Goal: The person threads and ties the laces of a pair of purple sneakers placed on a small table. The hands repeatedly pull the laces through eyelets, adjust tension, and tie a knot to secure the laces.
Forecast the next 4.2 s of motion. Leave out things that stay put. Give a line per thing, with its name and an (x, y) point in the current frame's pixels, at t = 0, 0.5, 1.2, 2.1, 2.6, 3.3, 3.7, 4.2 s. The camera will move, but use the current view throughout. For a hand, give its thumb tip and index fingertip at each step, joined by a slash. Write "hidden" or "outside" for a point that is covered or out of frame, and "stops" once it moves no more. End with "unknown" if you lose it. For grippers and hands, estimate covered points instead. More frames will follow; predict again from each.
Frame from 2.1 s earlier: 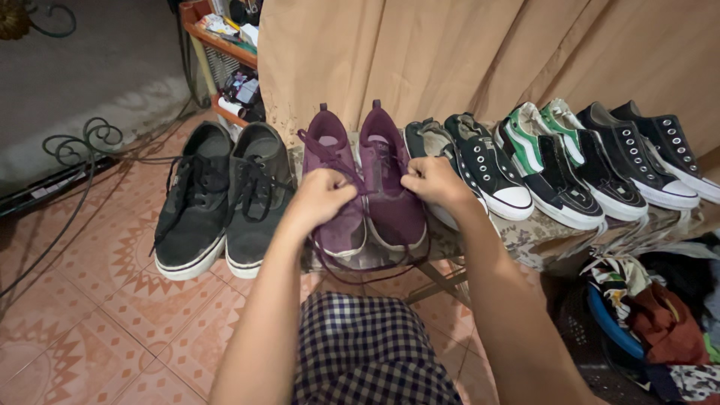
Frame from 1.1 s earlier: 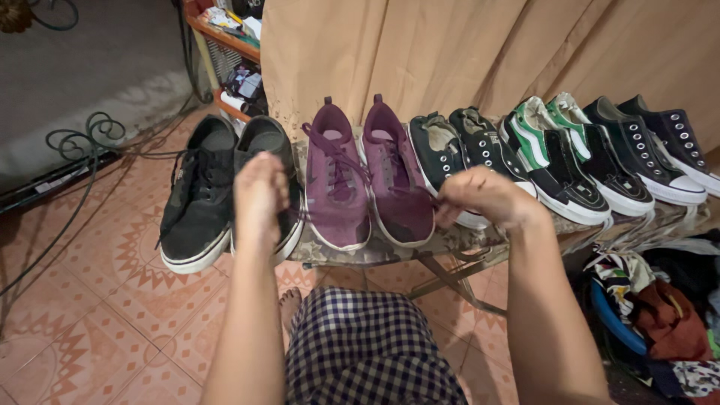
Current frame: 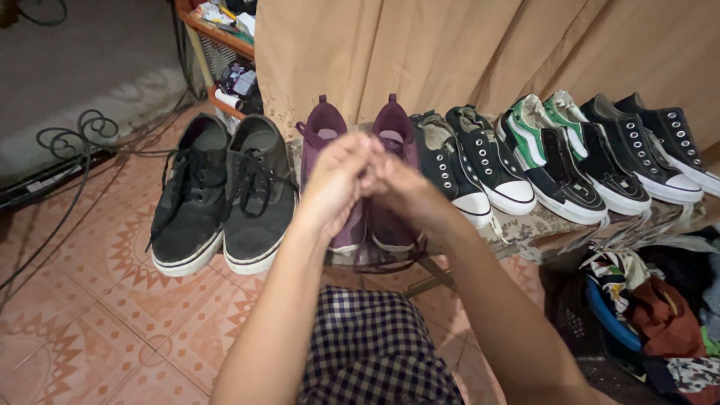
purple shoelace: (377, 225) (363, 185) (372, 260) (369, 269) (362, 179) (381, 247) (428, 240) (402, 211)
purple sneaker: (395, 180) (395, 180) (395, 180) (395, 180) (398, 179) (396, 183) (392, 181) (393, 195)
left hand: (360, 142)/(372, 156) (212, 162)/(229, 167) (295, 148)/(299, 161) (360, 166)/(363, 184) (176, 141)/(198, 154) (332, 161)/(324, 161) (379, 197)/(373, 183) (322, 192)/(329, 174)
right hand: (388, 165)/(363, 162) (456, 163)/(462, 179) (443, 183)/(434, 195) (393, 171)/(408, 168) (470, 153)/(469, 173) (451, 202)/(442, 210) (421, 193)/(425, 196) (460, 199)/(448, 207)

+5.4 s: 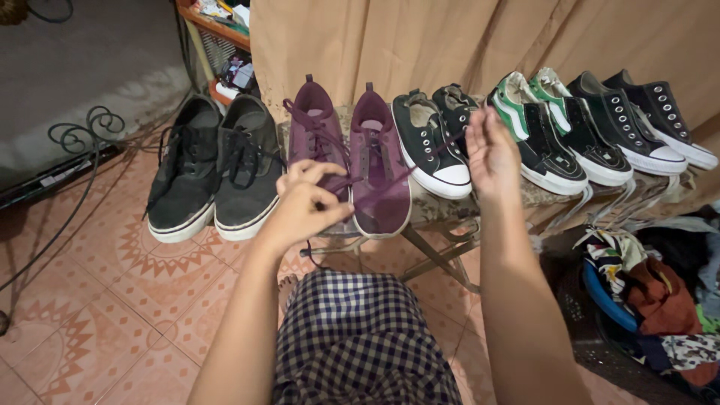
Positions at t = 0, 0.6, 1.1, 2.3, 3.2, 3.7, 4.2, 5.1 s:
purple shoelace: (377, 194) (359, 200) (354, 190) (354, 191) (358, 179) (362, 201) (373, 205) (332, 170)
left hand: (349, 217)/(339, 217) (357, 166)/(351, 166) (340, 170)/(343, 164) (353, 179)/(350, 169) (329, 162)/(325, 142) (360, 171)/(353, 164) (352, 167)/(349, 162) (311, 166)/(317, 164)
right hand: (495, 117)/(490, 112) (375, 160)/(370, 161) (366, 167)/(365, 164) (363, 170)/(363, 162) (416, 130)/(389, 150) (387, 208)/(396, 209) (391, 162)/(382, 153) (402, 149)/(395, 163)

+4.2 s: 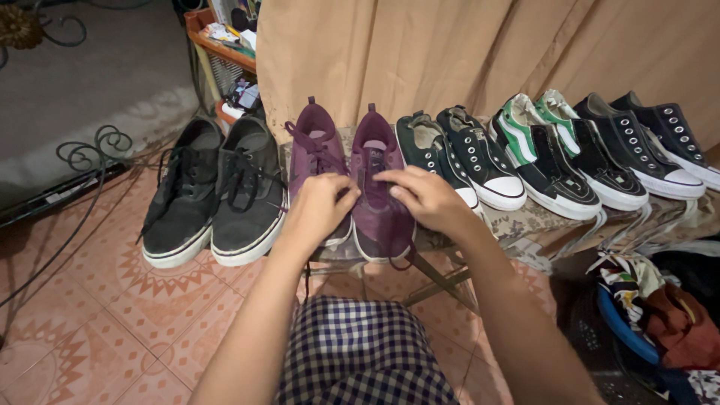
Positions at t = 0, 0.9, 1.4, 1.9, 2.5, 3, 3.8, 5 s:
purple shoelace: (377, 231) (335, 194) (324, 197) (337, 198) (340, 199) (350, 204) (346, 194) (323, 203)
left hand: (355, 192)/(353, 186) (314, 190)/(320, 188) (359, 194)/(349, 189) (340, 192)/(333, 191) (352, 228)/(338, 217) (344, 198)/(344, 211) (287, 181)/(287, 159) (386, 193)/(386, 185)
right hand: (395, 187)/(386, 178) (407, 173)/(399, 187) (408, 176)/(402, 188) (395, 200)/(402, 193) (389, 207)/(387, 201) (428, 186)/(418, 202) (420, 186)/(412, 191) (404, 182)/(404, 191)

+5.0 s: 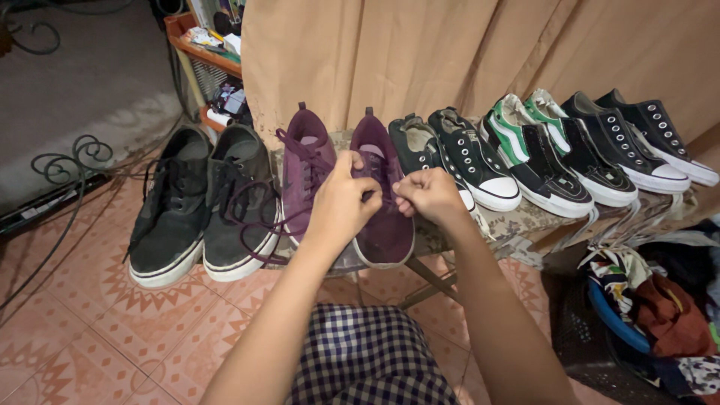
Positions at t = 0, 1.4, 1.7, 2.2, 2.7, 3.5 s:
purple shoelace: (315, 209) (314, 212) (349, 202) (359, 201) (360, 205) (364, 204)
left hand: (378, 197)/(378, 189) (381, 203)/(380, 198) (353, 196)/(367, 191) (345, 202)/(367, 188) (343, 199)/(358, 190) (342, 194)/(348, 186)
right hand: (396, 185)/(396, 194) (400, 198)/(398, 194) (438, 173)/(433, 174) (437, 177)/(439, 169) (457, 181)/(456, 182) (440, 184)/(442, 182)

